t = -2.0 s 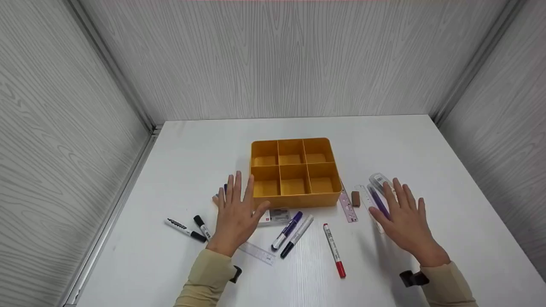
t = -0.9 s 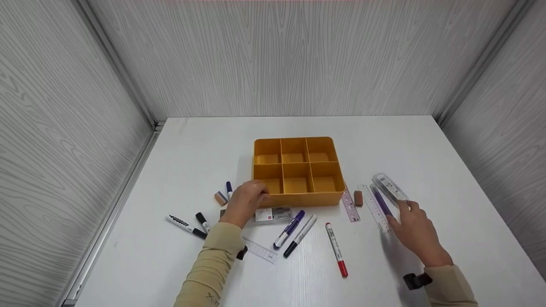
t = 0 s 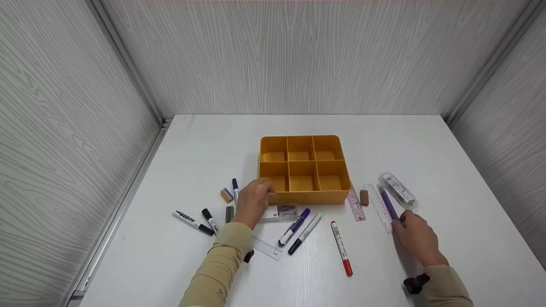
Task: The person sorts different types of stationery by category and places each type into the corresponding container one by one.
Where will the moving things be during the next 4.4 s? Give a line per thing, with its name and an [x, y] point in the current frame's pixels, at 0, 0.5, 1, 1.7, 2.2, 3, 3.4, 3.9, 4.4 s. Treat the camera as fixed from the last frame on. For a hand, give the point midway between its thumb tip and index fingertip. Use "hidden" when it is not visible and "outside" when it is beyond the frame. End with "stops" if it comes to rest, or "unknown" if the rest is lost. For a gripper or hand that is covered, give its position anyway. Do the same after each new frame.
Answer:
purple pen: [387, 203] [384, 204] [382, 186] [344, 181] [330, 182] [322, 183] stops
right hand: [393, 218] [396, 216] [393, 198] [356, 188] [335, 186] [320, 184] [322, 188] [338, 201] [342, 219]

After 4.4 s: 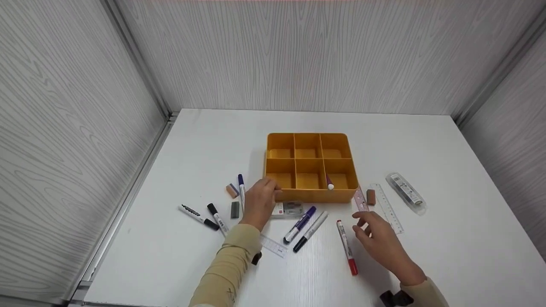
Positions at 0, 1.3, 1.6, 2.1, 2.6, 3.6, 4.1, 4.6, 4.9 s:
white marker with red cap: [347, 247] [346, 246] [344, 245] [346, 243] [349, 233] [349, 194] [344, 185] [341, 182] [339, 182]
right hand: [349, 218] [341, 248] [343, 247] [345, 246] [348, 238] [352, 198] [347, 190] [341, 189] [339, 186]

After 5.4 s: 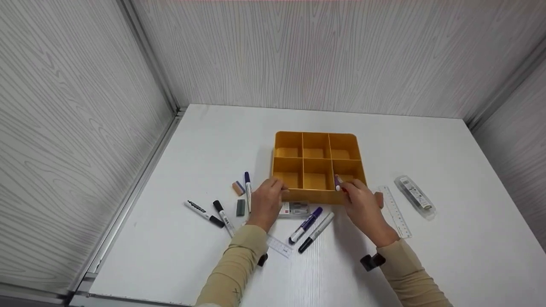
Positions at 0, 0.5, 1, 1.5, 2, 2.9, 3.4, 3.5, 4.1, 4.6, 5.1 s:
clear rounded compass case: [415, 196] [415, 196] [415, 196] [415, 196] [414, 195] [414, 194] [407, 181] [398, 183] [381, 174] [352, 178] [332, 184]
right hand: [338, 185] [339, 190] [358, 198] [400, 210] [413, 201] [416, 201] [413, 190] [411, 188] [401, 177] [368, 178] [342, 179]

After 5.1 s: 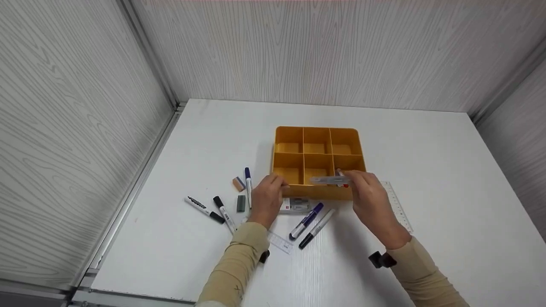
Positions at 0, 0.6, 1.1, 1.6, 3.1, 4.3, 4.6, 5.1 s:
clear rounded compass case: [333, 180] [324, 183] [315, 182] [311, 178] stops
right hand: [343, 175] [325, 179] [315, 180] [312, 181] [353, 198] [403, 216] [402, 218] [406, 220]

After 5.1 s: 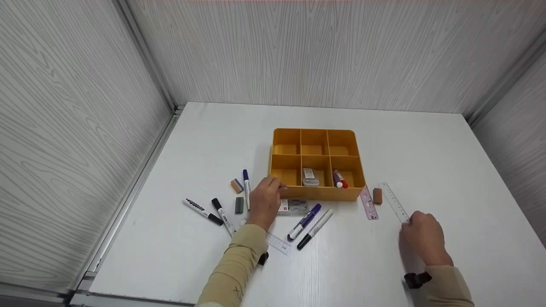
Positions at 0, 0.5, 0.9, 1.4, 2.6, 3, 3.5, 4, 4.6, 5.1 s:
clear plastic ruler: [397, 206] [397, 204] [399, 203] [396, 195] [341, 170] [313, 174] [293, 180] [287, 184] [287, 183] hidden
right hand: [403, 220] [403, 219] [408, 217] [409, 207] [357, 176] [328, 179] [304, 181] [293, 182] [291, 186] [292, 187]

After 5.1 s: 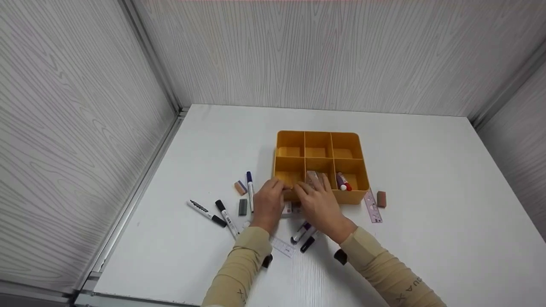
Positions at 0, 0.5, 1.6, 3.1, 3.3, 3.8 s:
brown eraser: [381, 199] [381, 199] [381, 199] [381, 194] [382, 187] [370, 161]
right hand: [296, 189] [304, 189] [377, 181] [375, 188] [375, 182] [364, 159]

